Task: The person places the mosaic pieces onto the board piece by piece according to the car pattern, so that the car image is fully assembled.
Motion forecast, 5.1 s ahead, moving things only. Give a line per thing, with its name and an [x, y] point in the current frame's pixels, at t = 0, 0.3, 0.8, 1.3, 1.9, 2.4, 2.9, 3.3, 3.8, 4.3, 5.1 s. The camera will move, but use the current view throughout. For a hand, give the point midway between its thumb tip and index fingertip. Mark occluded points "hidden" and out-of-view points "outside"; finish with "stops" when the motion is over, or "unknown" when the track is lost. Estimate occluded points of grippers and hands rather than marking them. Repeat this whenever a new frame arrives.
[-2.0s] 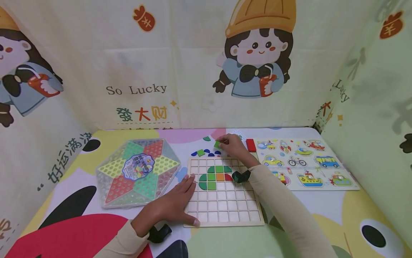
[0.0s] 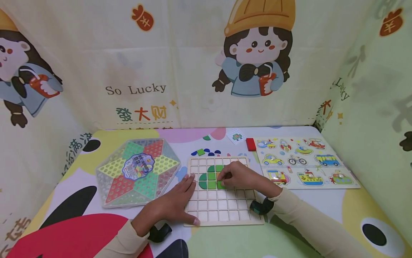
light green square tile: [201, 152] [201, 152] [201, 152] [201, 152] [201, 152] [200, 152] [202, 150] [207, 147] [215, 149] [220, 159] [226, 181]
right hand: [219, 185] [219, 185] [215, 171] [206, 157] [201, 149] [199, 152] [202, 149] [207, 147] [214, 149] [219, 159] [226, 181]

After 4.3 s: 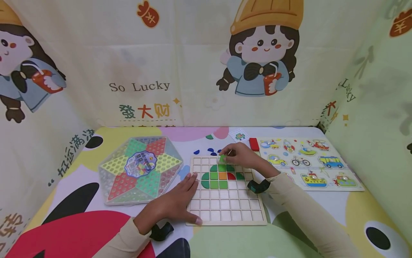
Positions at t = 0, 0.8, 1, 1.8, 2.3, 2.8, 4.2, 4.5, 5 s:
light green square tile: [223, 159] [229, 181] [230, 184] stops
right hand: [222, 158] [229, 181] [229, 184] [227, 181] [213, 149] [213, 138] [207, 139] [210, 139] [211, 136]

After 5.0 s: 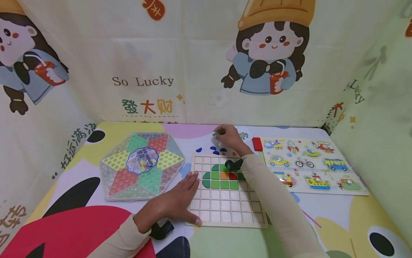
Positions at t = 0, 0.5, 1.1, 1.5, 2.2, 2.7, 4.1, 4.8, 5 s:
dark green quarter-circle tile: [216, 134] [215, 140] [217, 151] [221, 160] [238, 177] [243, 185] stops
right hand: [214, 135] [213, 140] [214, 153] [219, 162] [237, 178] [242, 185] [236, 161] [226, 148] [224, 147]

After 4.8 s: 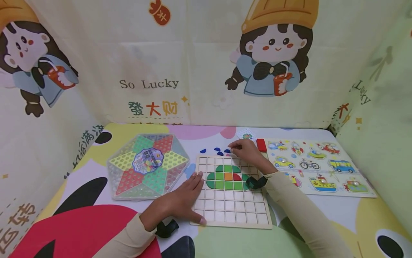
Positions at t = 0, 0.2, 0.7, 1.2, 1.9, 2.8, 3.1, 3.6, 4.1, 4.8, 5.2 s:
blue semicircle tile: [227, 151] [227, 151] [226, 151] [229, 149] [235, 151] [234, 153] [237, 150] [241, 153] [241, 156] [241, 174] [239, 184]
right hand: [230, 149] [228, 148] [226, 151] [230, 149] [235, 150] [232, 152] [233, 151] [238, 156] [238, 158] [240, 176] [238, 186]

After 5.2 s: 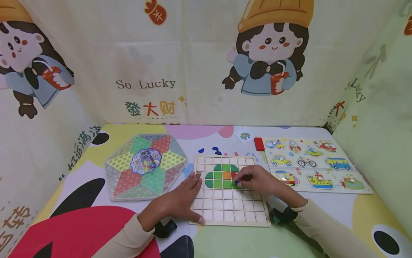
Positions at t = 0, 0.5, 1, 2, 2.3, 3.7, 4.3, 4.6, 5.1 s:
blue semicircle tile: [237, 183] [235, 195] stops
blue semicircle tile: [218, 153] [218, 153] [218, 153] [218, 153] [218, 153] [218, 153] [223, 150] [225, 151] [233, 148]
right hand: [236, 185] [235, 199] [235, 198] [234, 179] [230, 171] [217, 153] [222, 151] [224, 151] [232, 148]

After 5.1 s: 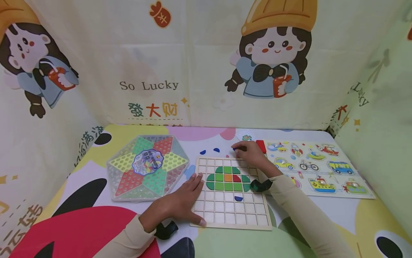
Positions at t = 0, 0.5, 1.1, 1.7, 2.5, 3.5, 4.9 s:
blue semicircle tile: [235, 150] [239, 156] [241, 169] [237, 185] [237, 195] stops
right hand: [234, 150] [238, 158] [240, 171] [237, 187] [236, 196] [236, 193] [221, 153]

